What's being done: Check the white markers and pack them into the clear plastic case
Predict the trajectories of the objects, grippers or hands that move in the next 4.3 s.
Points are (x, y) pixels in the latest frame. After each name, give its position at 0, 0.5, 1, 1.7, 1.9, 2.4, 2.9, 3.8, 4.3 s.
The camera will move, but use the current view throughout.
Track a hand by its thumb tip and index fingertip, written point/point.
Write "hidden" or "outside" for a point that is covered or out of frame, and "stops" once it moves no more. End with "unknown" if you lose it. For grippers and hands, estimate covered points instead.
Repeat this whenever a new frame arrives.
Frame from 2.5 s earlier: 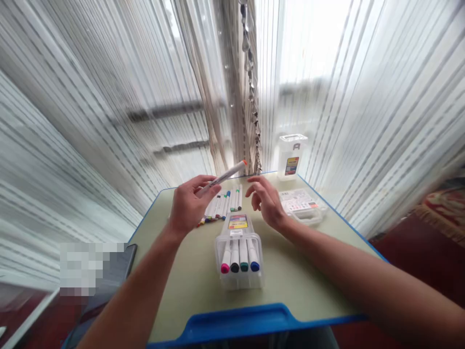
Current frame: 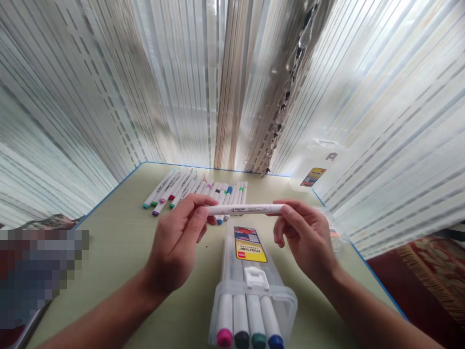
left hand: (205, 209)/(217, 208) (205, 212)/(217, 208) (203, 209)/(215, 206) (199, 203)/(211, 202) (198, 206)/(211, 199) (200, 203)/(213, 193) (200, 203)/(213, 195) (199, 199)/(214, 197) (200, 199)/(210, 198)

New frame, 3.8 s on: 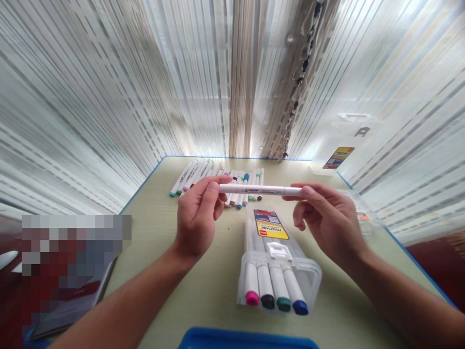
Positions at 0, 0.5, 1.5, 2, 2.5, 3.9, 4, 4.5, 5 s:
left hand: (218, 182)/(232, 181) (220, 183)/(228, 183) (224, 184)/(224, 185) (235, 189)/(227, 187) (236, 187)/(229, 188) (228, 184)/(230, 180) (228, 184)/(231, 180) (246, 196)/(240, 193) (234, 186)/(236, 181)
right hand: (301, 188)/(293, 187) (303, 185)/(294, 187) (298, 189)/(292, 186) (291, 194)/(291, 190) (296, 190)/(294, 191) (304, 182)/(296, 186) (303, 184)/(296, 187) (289, 199)/(287, 193) (299, 188)/(289, 185)

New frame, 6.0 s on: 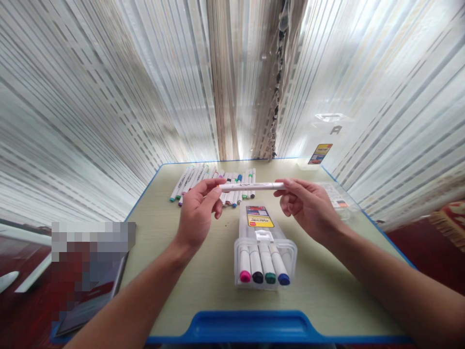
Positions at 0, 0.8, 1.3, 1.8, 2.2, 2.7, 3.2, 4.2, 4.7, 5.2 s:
white marker with orange ends: (252, 186) (257, 195) (253, 186) (252, 186) (252, 186) (255, 190) (249, 184) (251, 189) (247, 185) (248, 186)
left hand: (223, 188)/(226, 183) (243, 200)/(234, 193) (225, 186)/(226, 181) (224, 188)/(221, 179) (225, 189)/(219, 180) (235, 202)/(227, 184) (223, 185)/(218, 178) (235, 201)/(228, 186) (223, 186)/(222, 180) (220, 185)/(221, 182)
right hand: (282, 181)/(276, 183) (273, 196)/(277, 194) (284, 180)/(275, 180) (283, 184)/(279, 183) (279, 186)/(277, 181) (274, 189)/(270, 182) (278, 185)/(274, 182) (274, 187)/(269, 188) stops

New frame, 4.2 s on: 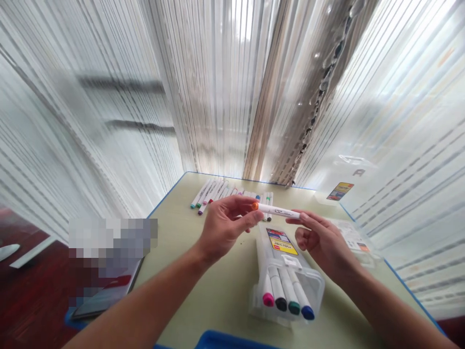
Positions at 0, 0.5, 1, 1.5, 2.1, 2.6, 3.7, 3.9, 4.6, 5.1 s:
white marker with orange ends: (278, 211) (273, 207) (274, 208) (273, 209) (274, 209) (275, 208) (275, 207) (273, 204) (268, 202) (276, 208)
left hand: (266, 219)/(260, 205) (254, 204)/(251, 197) (251, 202)/(250, 200) (249, 203)/(248, 202) (252, 203)/(250, 200) (254, 204)/(248, 199) (254, 202)/(249, 198) (249, 200)/(246, 198) (245, 197)/(244, 195) (259, 209)/(254, 204)
right hand: (298, 214)/(291, 214) (301, 214)/(295, 213) (300, 215)/(294, 214) (300, 215)/(294, 215) (300, 216)/(294, 214) (302, 214)/(296, 212) (303, 214)/(295, 210) (306, 217)/(297, 208) (310, 217)/(298, 208) (302, 213)/(295, 209)

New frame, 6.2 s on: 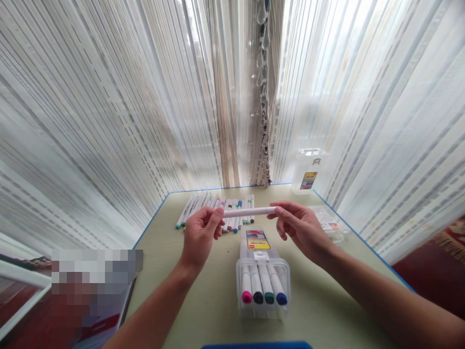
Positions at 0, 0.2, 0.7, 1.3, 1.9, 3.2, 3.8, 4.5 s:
white marker with orange ends: (248, 211) (249, 208) (252, 213) (251, 208) (249, 211) (268, 201) (380, 327) (268, 297)
left hand: (222, 209)/(221, 224) (225, 209)/(224, 217) (226, 210)/(225, 215) (226, 211)/(224, 207) (228, 216)/(224, 209) (219, 211)/(227, 214) (223, 217)/(228, 222) (224, 218)/(228, 222)
right hand: (275, 210)/(269, 207) (276, 207)/(272, 211) (277, 206)/(272, 214) (275, 210)/(269, 207) (281, 223)/(271, 219) (300, 197)/(294, 198) outside outside/(276, 335)

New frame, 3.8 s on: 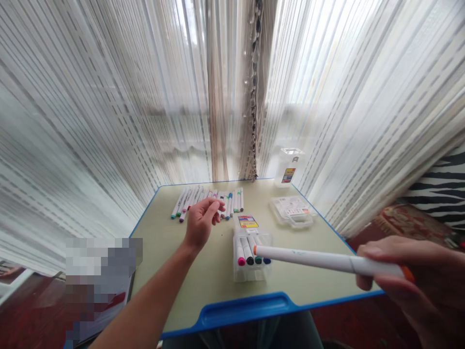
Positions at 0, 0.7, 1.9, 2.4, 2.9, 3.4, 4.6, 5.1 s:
white marker with orange ends: (327, 261) (259, 255) (249, 248) (244, 244) stops
left hand: (220, 203)/(223, 208) (220, 204)/(224, 208) (221, 204)/(224, 208) (222, 206)/(224, 214) (215, 215)/(204, 222) (218, 211)/(208, 221) unknown
right hand: (370, 271)/(368, 255) (273, 283)/(265, 271) (250, 262)/(241, 246) (267, 175)/(272, 192) (252, 200)/(264, 207) (250, 202)/(254, 209) (254, 199)/(251, 201) (255, 200)/(251, 201)

